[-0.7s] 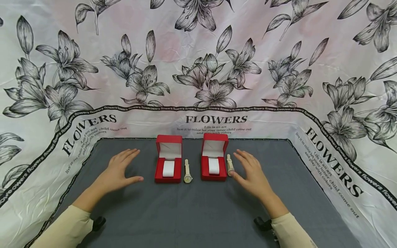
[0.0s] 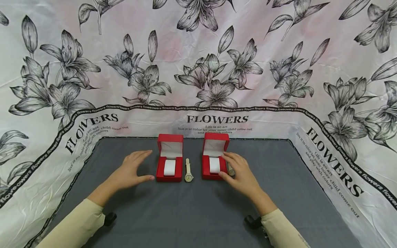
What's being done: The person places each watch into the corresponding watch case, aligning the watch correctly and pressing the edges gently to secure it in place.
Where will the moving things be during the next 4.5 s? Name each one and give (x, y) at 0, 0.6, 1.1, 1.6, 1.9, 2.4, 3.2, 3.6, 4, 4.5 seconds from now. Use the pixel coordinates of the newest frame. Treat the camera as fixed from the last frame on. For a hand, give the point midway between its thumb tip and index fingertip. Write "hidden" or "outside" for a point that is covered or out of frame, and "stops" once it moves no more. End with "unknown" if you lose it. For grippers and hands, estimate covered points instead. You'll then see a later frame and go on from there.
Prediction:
white watch cushion: (170, 167) (170, 167) (170, 167) (170, 167) (170, 167) (170, 168) (169, 166) (169, 163) (174, 164) (182, 168)
cream wristwatch: (189, 174) (189, 174) (189, 174) (189, 174) (189, 174) (189, 174) (185, 170) (188, 166) (188, 162) (188, 161)
left hand: (158, 164) (167, 163) (169, 163) (171, 165) (173, 166) (173, 166) (173, 165) (173, 163) (178, 164) (186, 166)
right hand: (223, 165) (213, 167) (204, 169) (198, 173) (195, 175) (193, 176) (190, 171) (193, 167) (193, 163) (193, 161)

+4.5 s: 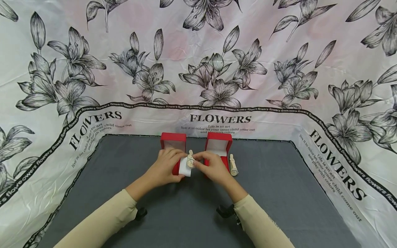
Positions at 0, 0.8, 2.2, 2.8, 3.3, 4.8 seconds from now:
white watch cushion: (185, 167) (187, 161) (186, 157) (186, 157) (190, 160) (195, 161)
left hand: (189, 165) (190, 161) (188, 156) (189, 156) (192, 159) (195, 161)

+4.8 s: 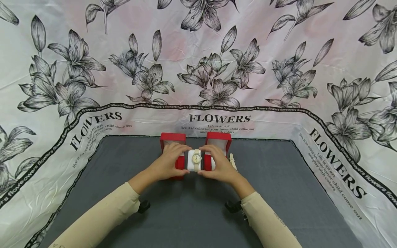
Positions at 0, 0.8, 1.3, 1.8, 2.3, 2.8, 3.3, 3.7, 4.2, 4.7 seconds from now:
cream wristwatch: (197, 159) (196, 160) (195, 160) (193, 162) (191, 161) (191, 161) (190, 161) stops
right hand: (202, 160) (201, 160) (199, 161) (199, 163) (197, 162) (197, 163) (194, 161) stops

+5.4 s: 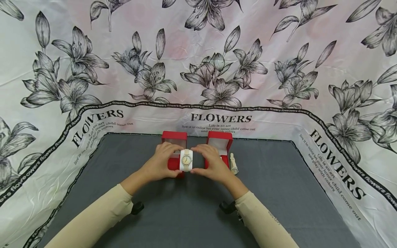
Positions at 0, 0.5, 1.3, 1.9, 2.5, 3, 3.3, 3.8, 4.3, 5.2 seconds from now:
white watch cushion: (186, 161) (181, 159) (175, 159) (173, 161) (173, 162) stops
cream wristwatch: (186, 161) (181, 159) (175, 158) (173, 159) stops
left hand: (186, 160) (181, 158) (176, 157) (174, 159) (174, 161) (174, 162) (174, 162) (174, 162) (168, 157) (165, 137)
right hand: (195, 160) (189, 158) (183, 157) (181, 159) (180, 161) (180, 162) (180, 162) (180, 162) (187, 158) (189, 138)

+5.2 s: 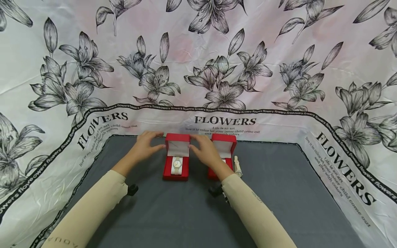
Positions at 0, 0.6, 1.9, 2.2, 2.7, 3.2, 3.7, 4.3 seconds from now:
left hand: (168, 139) (171, 137) (170, 144) (170, 146) (170, 149) (171, 150) (171, 153) (170, 155)
right hand: (193, 140) (192, 138) (192, 146) (191, 147) (191, 150) (191, 151) (191, 153) (191, 155)

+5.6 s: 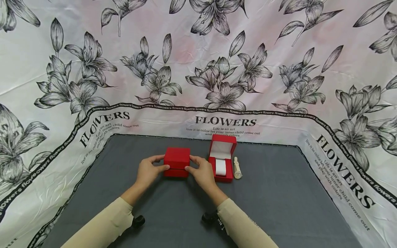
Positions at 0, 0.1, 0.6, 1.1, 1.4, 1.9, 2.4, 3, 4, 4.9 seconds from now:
left hand: (171, 160) (171, 160) (170, 163) (171, 164) (174, 161) (193, 160) (212, 163) (225, 164) (224, 167) (225, 161)
right hand: (191, 160) (191, 161) (191, 163) (193, 166) (200, 168) (216, 165) (228, 165) (240, 165) (243, 172) (243, 164)

